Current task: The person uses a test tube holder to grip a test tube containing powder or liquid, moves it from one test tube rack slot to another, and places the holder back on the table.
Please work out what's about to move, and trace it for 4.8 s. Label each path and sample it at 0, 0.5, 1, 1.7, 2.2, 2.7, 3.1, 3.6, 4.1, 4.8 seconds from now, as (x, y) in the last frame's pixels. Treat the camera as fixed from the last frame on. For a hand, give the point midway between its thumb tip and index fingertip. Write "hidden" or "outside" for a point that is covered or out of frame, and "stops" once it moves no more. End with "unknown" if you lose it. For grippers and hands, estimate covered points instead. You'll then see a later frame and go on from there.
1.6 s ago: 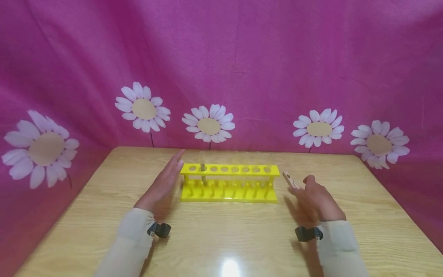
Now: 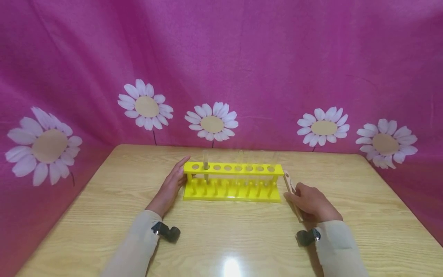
wooden test tube holder: (293, 192) (293, 192) (301, 179) (308, 150) (286, 146) (249, 147) (231, 154) (219, 158) stops
right hand: (289, 196) (290, 196) (299, 187) (310, 156) (290, 155) (258, 158) (242, 162) (229, 164) stops

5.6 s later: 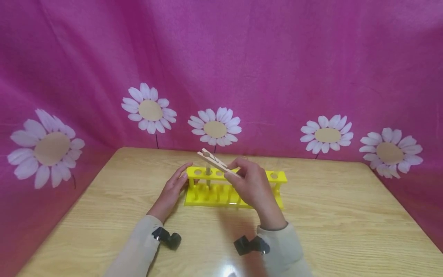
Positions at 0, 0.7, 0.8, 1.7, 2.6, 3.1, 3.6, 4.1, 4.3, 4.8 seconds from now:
wooden test tube holder: (219, 164) (219, 165) (219, 166) (218, 172) (219, 176) stops
right hand: (228, 171) (229, 172) (229, 173) (228, 177) (229, 180) (229, 182) (231, 182) (231, 183) (231, 182) (233, 185)

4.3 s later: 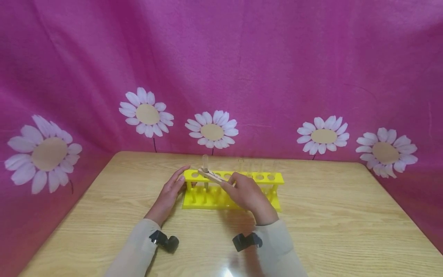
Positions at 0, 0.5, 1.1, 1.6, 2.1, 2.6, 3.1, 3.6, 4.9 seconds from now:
wooden test tube holder: (217, 179) (216, 180) (218, 178) (217, 174) (217, 172) (217, 169) (217, 167) (217, 163) (208, 164)
glass test tube with brown powder: (206, 173) (206, 173) (207, 172) (207, 168) (207, 165) (207, 162) (207, 160) (206, 157) (198, 158)

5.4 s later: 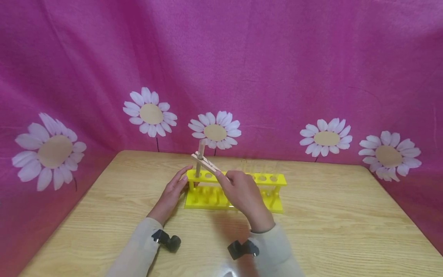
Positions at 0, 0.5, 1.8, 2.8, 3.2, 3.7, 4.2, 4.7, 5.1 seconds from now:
wooden test tube holder: (210, 167) (208, 171) (206, 179) stops
glass test tube with brown powder: (200, 159) (198, 164) (197, 173) stops
right hand: (222, 180) (220, 183) (219, 189) (217, 181) stops

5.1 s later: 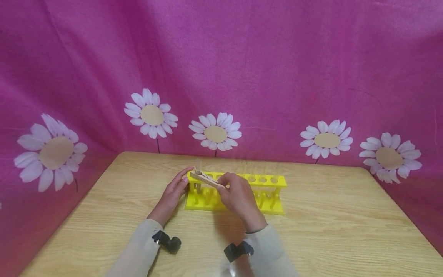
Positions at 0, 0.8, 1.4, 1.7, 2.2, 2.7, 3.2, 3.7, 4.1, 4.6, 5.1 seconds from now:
wooden test tube holder: (208, 180) (209, 175) (210, 169) (211, 167) (214, 165) (224, 159) (240, 154) (249, 153) (263, 152) (296, 157) (305, 165)
right hand: (220, 184) (221, 180) (223, 176) (223, 175) (226, 172) (235, 167) (250, 163) (258, 160) (271, 158) (302, 164) (312, 170)

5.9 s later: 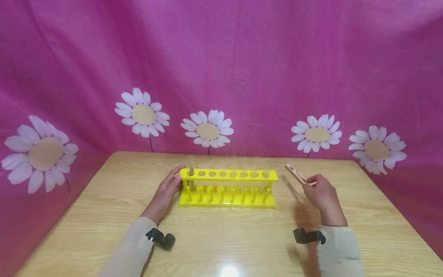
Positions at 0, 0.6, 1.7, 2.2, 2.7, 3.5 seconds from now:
wooden test tube holder: (300, 177) (297, 185) (298, 189) (298, 190) stops
right hand: (305, 181) (304, 188) (304, 195) (303, 197) (302, 201) (300, 200)

